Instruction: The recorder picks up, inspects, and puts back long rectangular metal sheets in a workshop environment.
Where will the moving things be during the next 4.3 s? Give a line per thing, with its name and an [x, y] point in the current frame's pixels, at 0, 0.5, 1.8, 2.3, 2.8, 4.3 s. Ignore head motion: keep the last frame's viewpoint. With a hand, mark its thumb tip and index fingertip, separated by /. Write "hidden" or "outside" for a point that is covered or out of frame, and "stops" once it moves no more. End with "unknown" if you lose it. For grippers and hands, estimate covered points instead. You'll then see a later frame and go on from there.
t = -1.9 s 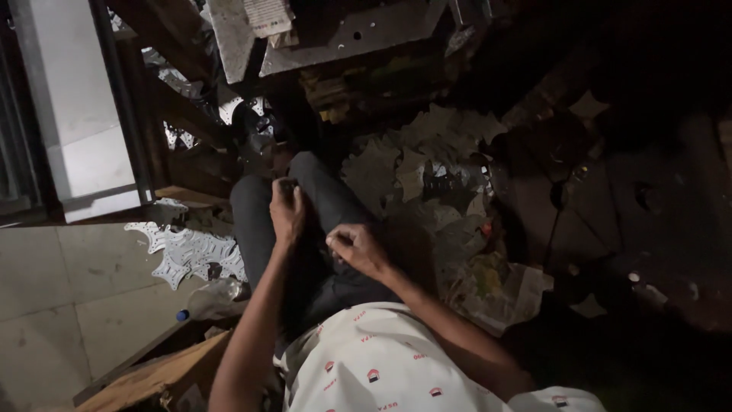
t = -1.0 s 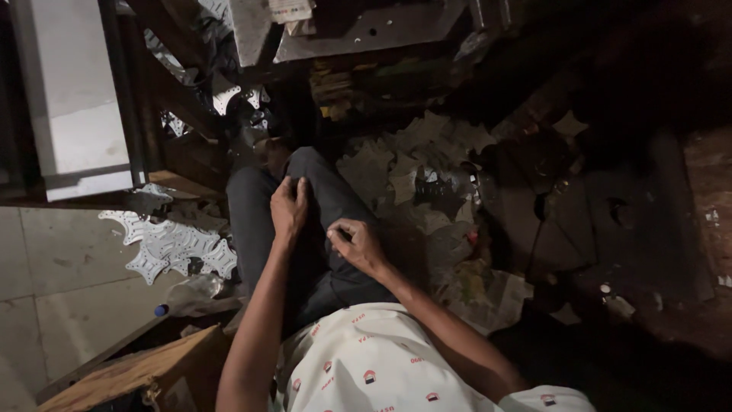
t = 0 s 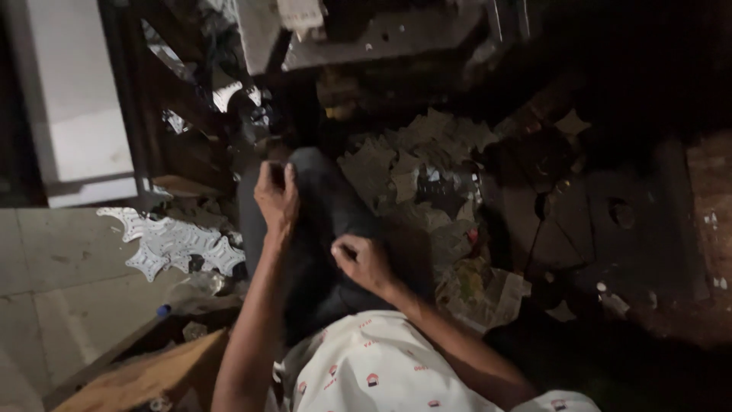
long rectangular metal sheet: [66, 74] [52, 64] [99, 92] [167, 154] [279, 197] [469, 187]
left hand: [288, 165]/[282, 169] [137, 143]/[38, 128] [127, 190]/[99, 199] [253, 248]/[278, 244] [228, 157]/[244, 155] [376, 57]/[380, 76]
right hand: [334, 249]/[334, 250] [338, 242]/[336, 245] [331, 237]/[328, 240] [326, 234]/[320, 229] [475, 280]/[464, 265] [486, 336]/[478, 325]

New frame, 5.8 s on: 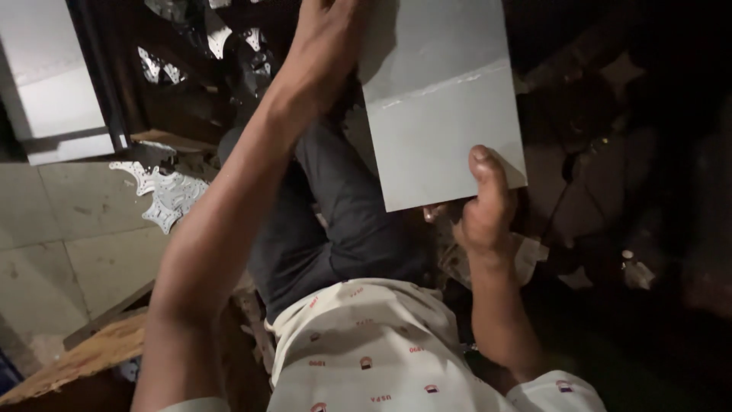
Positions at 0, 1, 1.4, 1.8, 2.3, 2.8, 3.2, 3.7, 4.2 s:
long rectangular metal sheet: [437, 74] [432, 3] outside outside outside outside outside hidden hidden
left hand: outside/[372, 15] outside outside outside [386, 3]/[394, 15] outside/[389, 6] [371, 11]/[382, 10] unknown
right hand: [483, 150]/[442, 160] [464, 41]/[411, 58] [453, 38]/[416, 68] [459, 57]/[435, 51] [421, 163]/[400, 173] [381, 190]/[368, 201] [355, 210]/[350, 217] stops

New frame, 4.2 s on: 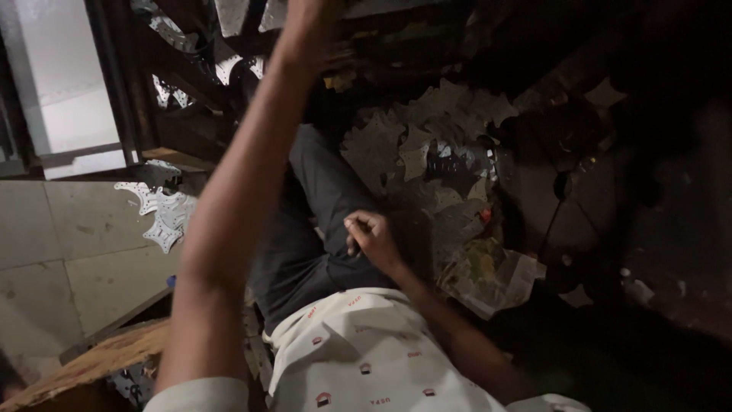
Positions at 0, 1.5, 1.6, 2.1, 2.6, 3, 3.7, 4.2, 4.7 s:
right hand: [349, 224]/[346, 230] [357, 221]/[351, 225] [357, 222]/[353, 227] [356, 229]/[353, 234] [328, 217]/[328, 215] [327, 222]/[328, 216] [327, 221]/[329, 218] [326, 221]/[329, 216] [323, 182]/[322, 161]

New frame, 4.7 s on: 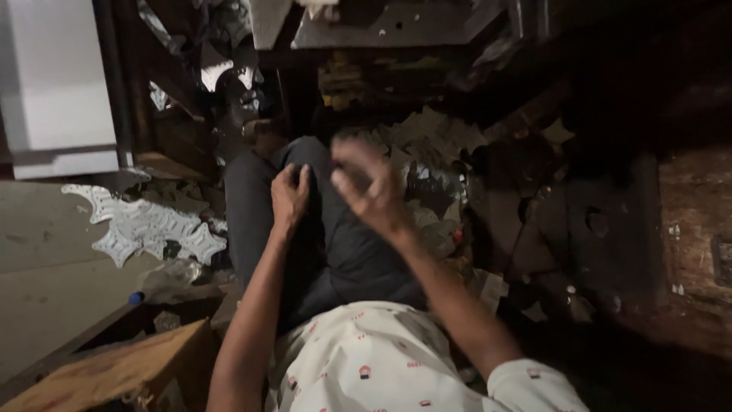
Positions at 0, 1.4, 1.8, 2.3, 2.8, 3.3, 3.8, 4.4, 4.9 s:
long rectangular metal sheet: [55, 69] [55, 69] [55, 69] [55, 69] [55, 69] [55, 69] [55, 69] outside outside
left hand: [306, 166]/[297, 170] [320, 162]/[308, 158] [320, 163]/[308, 158] [319, 163]/[307, 160] [309, 156]/[304, 175] [312, 157]/[305, 171] [269, 139]/[260, 137] [105, 109]/[18, 81] [113, 117]/[8, 78]
right hand: [335, 174]/[334, 154] outside [476, 27]/outside [332, 190]/[339, 148] [312, 222]/[310, 198] [317, 213]/[317, 191] [337, 207]/[337, 189] [326, 204]/[326, 191] [325, 201]/[327, 188]

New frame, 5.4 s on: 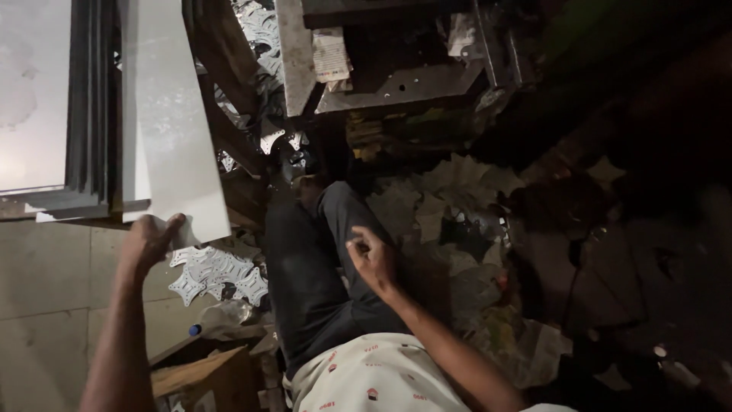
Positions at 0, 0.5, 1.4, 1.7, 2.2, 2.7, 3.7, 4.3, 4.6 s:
long rectangular metal sheet: [174, 112] [256, 151] [405, 212] [442, 202] [443, 200] [447, 179] [452, 188] [456, 185] [457, 164]
left hand: [183, 220]/[168, 244] [289, 265]/[295, 277] [375, 173]/[380, 180] [406, 121]/[410, 123] [401, 113]/[402, 120] [402, 96]/[403, 103] [410, 105]/[412, 110] [409, 96]/[408, 92] [416, 119]/[412, 116]
right hand: [349, 242]/[353, 227] [349, 251]/[345, 226] [509, 398]/[511, 383] outside [504, 379]/[496, 372] [507, 331]/[489, 329] [504, 359]/[487, 351] [503, 344]/[500, 351] [478, 268]/[488, 254]

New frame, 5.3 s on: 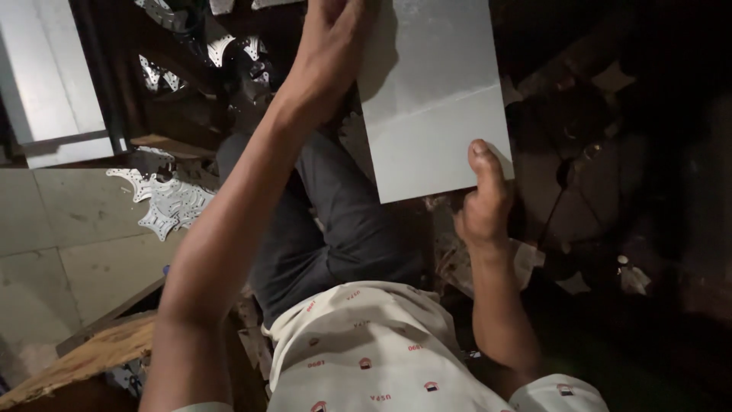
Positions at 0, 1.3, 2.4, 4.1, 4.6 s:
right hand: [482, 150]/[461, 159] [422, 156]/[398, 153] [365, 205]/[357, 207] [361, 210]/[354, 212] [365, 216]/[359, 218]

